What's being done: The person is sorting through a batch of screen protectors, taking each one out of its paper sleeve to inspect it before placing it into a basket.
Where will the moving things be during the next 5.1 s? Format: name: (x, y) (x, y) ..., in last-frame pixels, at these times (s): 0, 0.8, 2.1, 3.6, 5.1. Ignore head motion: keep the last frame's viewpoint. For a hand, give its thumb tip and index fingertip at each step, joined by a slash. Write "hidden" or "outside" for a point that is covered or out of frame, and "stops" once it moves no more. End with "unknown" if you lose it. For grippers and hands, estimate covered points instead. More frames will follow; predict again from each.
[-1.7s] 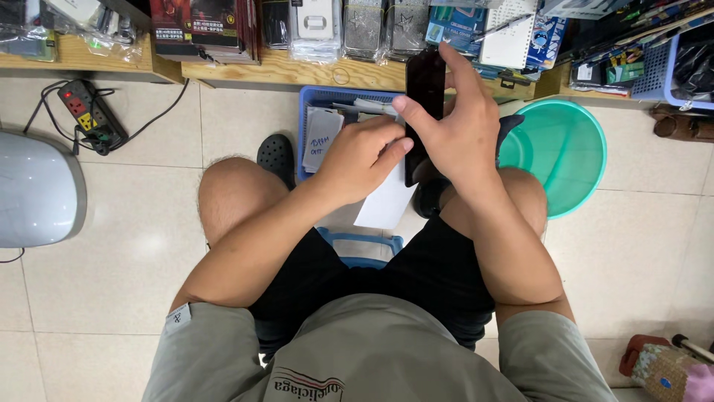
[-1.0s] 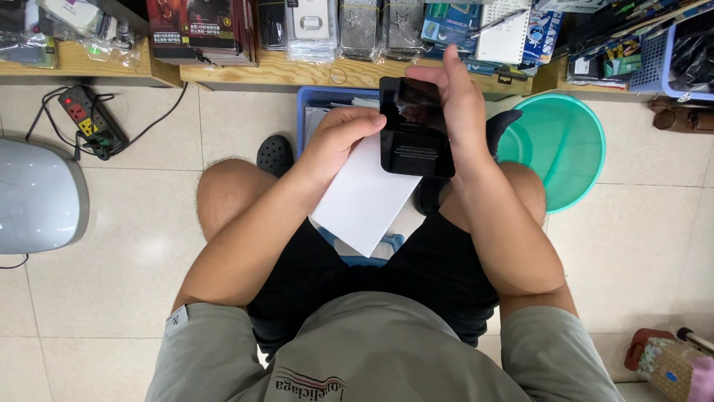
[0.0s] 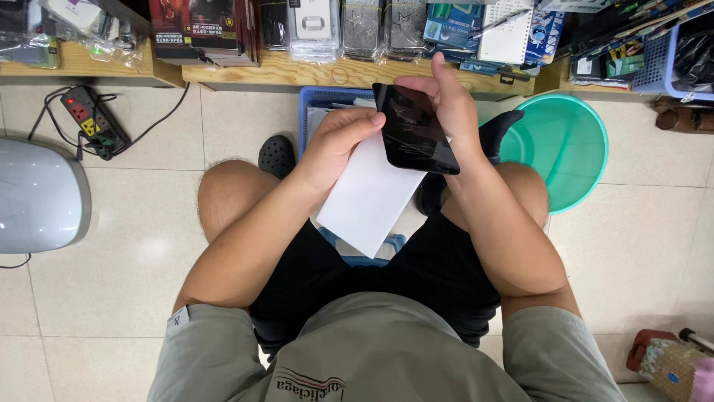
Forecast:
black glass screen protector: (415, 128) (416, 130) (470, 113) (489, 100) (477, 80)
plain white paper sleeve: (369, 195) (372, 195) (387, 137) (386, 139) (404, 171)
left hand: (382, 118)/(371, 138) (382, 121)/(376, 141) (388, 127)/(376, 73) (377, 114)/(371, 120) (407, 142)/(401, 148)
right hand: (438, 54)/(394, 81) (431, 57)/(388, 85) (551, 65)/(481, 18) (576, 64)/(512, 20) (559, 54)/(509, 22)

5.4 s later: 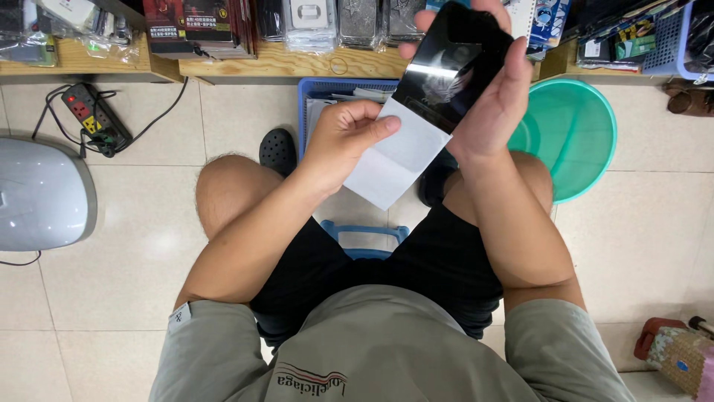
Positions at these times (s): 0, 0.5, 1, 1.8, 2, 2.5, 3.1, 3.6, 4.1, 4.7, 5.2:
plain white paper sleeve: (396, 154) (379, 134) (361, 114) (377, 145) (376, 143) (370, 136) (377, 135) stops
white paper sleeve with blue handwriting: (316, 117) (316, 117) (316, 117) (316, 117) (316, 117) (316, 117) (317, 105) (326, 113) (225, 77) (430, 202) (620, 199)
left hand: (397, 122)/(392, 131) (371, 96)/(371, 102) (359, 72)/(357, 80) (320, 66)/(315, 53) (324, 61)/(316, 43) (313, 58)/(304, 40) (308, 62)/(303, 49) (309, 62)/(305, 54) (298, 43)/(287, 29) (372, 65)/(441, 81) (403, 98)/(476, 126)
right hand: (523, 40)/(477, 8) (445, 69)/(387, 69) (376, 90)/(386, 53) (395, 129)/(391, 126) (393, 129)/(387, 127) (372, 127)/(383, 111) (332, 123)/(342, 102) (351, 118)/(356, 110) (355, 80)/(358, 74) (457, 40)/(457, 17) (486, 106)/(443, 20)

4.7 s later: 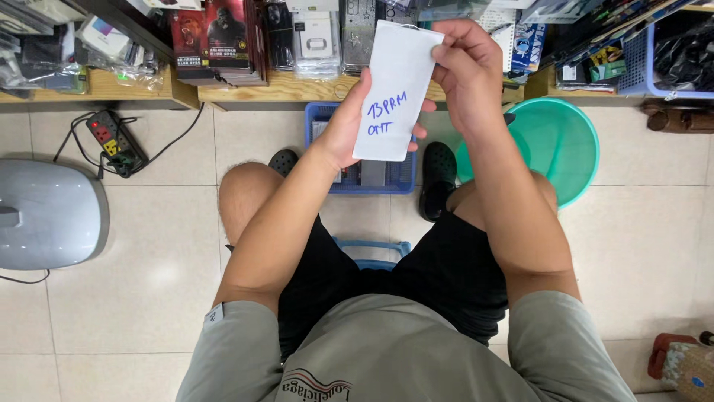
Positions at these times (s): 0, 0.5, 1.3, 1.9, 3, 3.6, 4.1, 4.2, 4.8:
white paper sleeve with blue handwriting: (396, 93) (463, 98) (491, 82) (451, 112) (449, 131) (449, 144) (447, 147) (441, 140) (404, 168)
black glass screen protector: hidden hidden (508, 17) (441, 63) (463, 62) (488, 58) (501, 61) (484, 67) (415, 106)
left hand: (366, 70)/(425, 85) (392, 94)/(457, 122) (422, 169)/(430, 130) (375, 113)/(448, 131) (383, 129)/(456, 156) (397, 139)/(460, 163) (403, 135)/(463, 158) (396, 128)/(462, 164) (368, 106)/(440, 120)
right hand: (437, 51)/(435, 32) (459, 92)/(422, 30) (523, 61)/outside (498, 71)/(421, 19) (527, 50)/(458, 2) (567, 12)/outside (582, 0)/outside (562, 2)/outside (470, 28)/(421, 25)

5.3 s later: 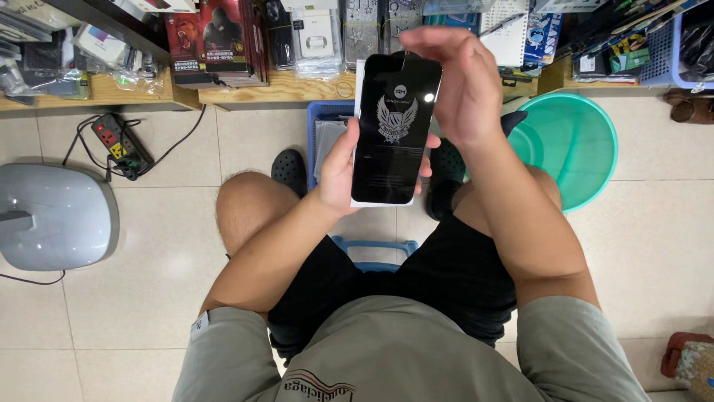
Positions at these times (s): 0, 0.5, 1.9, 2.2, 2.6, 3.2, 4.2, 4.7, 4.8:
white paper sleeve with blue handwriting: (359, 132) (348, 124) (311, 101) (289, 91) (359, 108) (304, 89) (289, 92) (324, 102) (328, 102)
black glass screen protector: (395, 128) (388, 124) (355, 101) (331, 91) (387, 123) (345, 91) (329, 91) (368, 104) (371, 106)
left hand: (353, 120)/(423, 125) (346, 121)/(417, 126) (311, 98)/(381, 93) (289, 89)/(370, 83) (354, 124)/(411, 122) (305, 94)/(368, 81) (288, 87)/(367, 79) (325, 108)/(388, 95) (328, 110)/(389, 97)
right hand: (465, 45)/(425, 37) (468, 77)/(443, 50) (384, 184)/(354, 121) (378, 217)/(340, 164) (417, 138)/(419, 55) (355, 211)/(326, 152) (370, 215)/(336, 163) (394, 176)/(368, 113) (402, 166)/(380, 100)

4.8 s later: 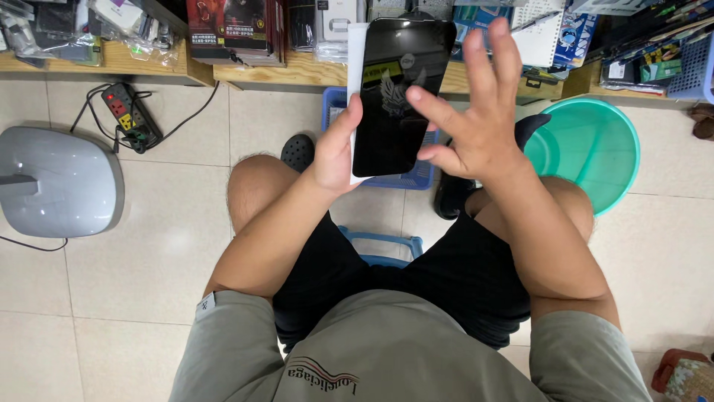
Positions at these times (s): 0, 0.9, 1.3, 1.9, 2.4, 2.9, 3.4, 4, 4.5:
white paper sleeve with blue handwriting: (356, 89) (390, 94) (379, 90) (371, 92) (395, 92) (368, 90) (321, 49) (377, 76) (322, 45)
black glass screen protector: (400, 97) (420, 115) (412, 108) (407, 107) (416, 112) (398, 97) (368, 73) (405, 106) (370, 74)
left hand: (356, 97)/(419, 89) (382, 111)/(435, 124) (375, 106)/(429, 114) (369, 109)/(422, 109) (394, 108)/(418, 83) (372, 86)/(420, 79) (323, 60)/(407, 70) (373, 95)/(419, 99) (325, 63)/(400, 64)
right hand: (427, 162)/(412, 92) (428, 147)/(422, 65) (438, 135)/(456, 41) (432, 118)/(455, 24) (418, 141)/(422, 53) (399, 172)/(378, 96) (369, 221)/(341, 169) (411, 152)/(410, 68) (363, 210)/(340, 151)

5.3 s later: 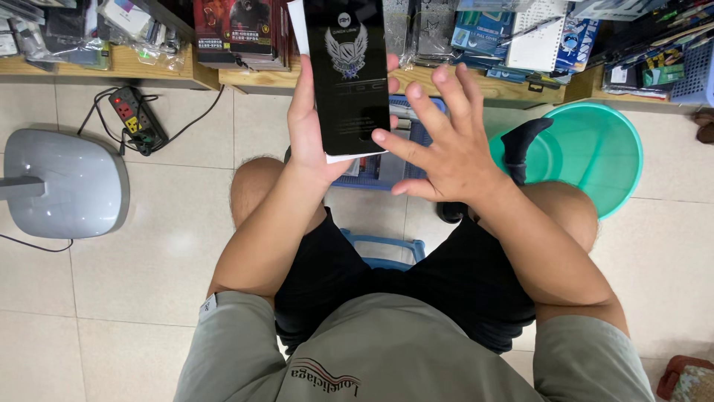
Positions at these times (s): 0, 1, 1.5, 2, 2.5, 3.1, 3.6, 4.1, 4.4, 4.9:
white paper sleeve with blue handwriting: (305, 61) (395, 89) (384, 87) (416, 92) (375, 92) (388, 100) (394, 98) (406, 98) (406, 100) (411, 113)
black glass screen protector: (350, 73) (418, 117) (412, 112) (440, 109) (524, 89) (512, 72) (512, 57) (515, 48) (502, 49) (463, 54)
left hand: (304, 59)/(381, 51) (388, 107)/(432, 123) (381, 108)/(430, 107) (404, 115)/(414, 77) (367, 89)/(392, 84) (390, 100)/(390, 100) (390, 100)/(371, 121) (398, 104)/(395, 107) (389, 106)/(394, 106) (410, 113)/(391, 128)
right hand: (399, 199)/(377, 134) (443, 142)/(447, 54) (455, 110)/(460, 30) (478, 77)/(468, 21) (613, 32)/outside (594, 13)/(490, 4) (609, 16)/outside (617, 6)/outside (595, 7)/outside (510, 28)/(504, 2)

